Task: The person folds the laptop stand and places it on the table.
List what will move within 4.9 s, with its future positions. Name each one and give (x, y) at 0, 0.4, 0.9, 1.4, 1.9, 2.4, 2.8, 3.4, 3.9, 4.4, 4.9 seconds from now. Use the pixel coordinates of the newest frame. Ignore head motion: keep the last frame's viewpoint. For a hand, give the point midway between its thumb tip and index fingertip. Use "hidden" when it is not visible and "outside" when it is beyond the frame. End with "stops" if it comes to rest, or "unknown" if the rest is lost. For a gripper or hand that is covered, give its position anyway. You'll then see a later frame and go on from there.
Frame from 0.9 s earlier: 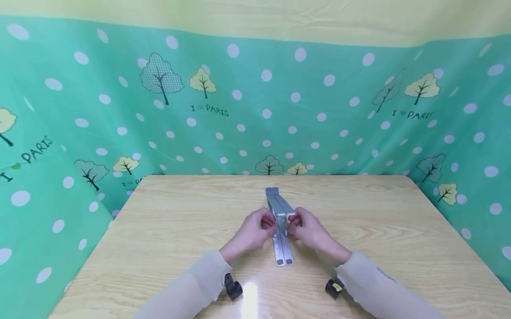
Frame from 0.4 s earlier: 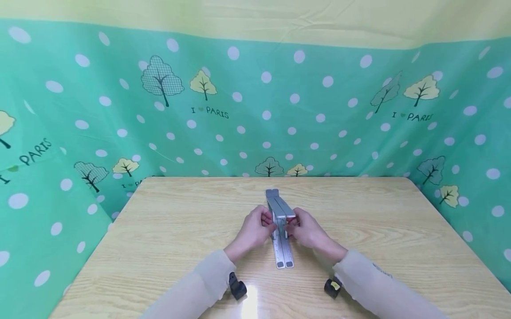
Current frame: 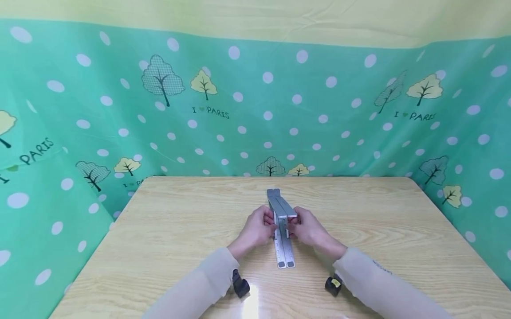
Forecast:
left hand: (272, 225) (272, 225) (272, 223) (274, 224) (275, 225) (276, 227) (275, 231) (274, 234) stops

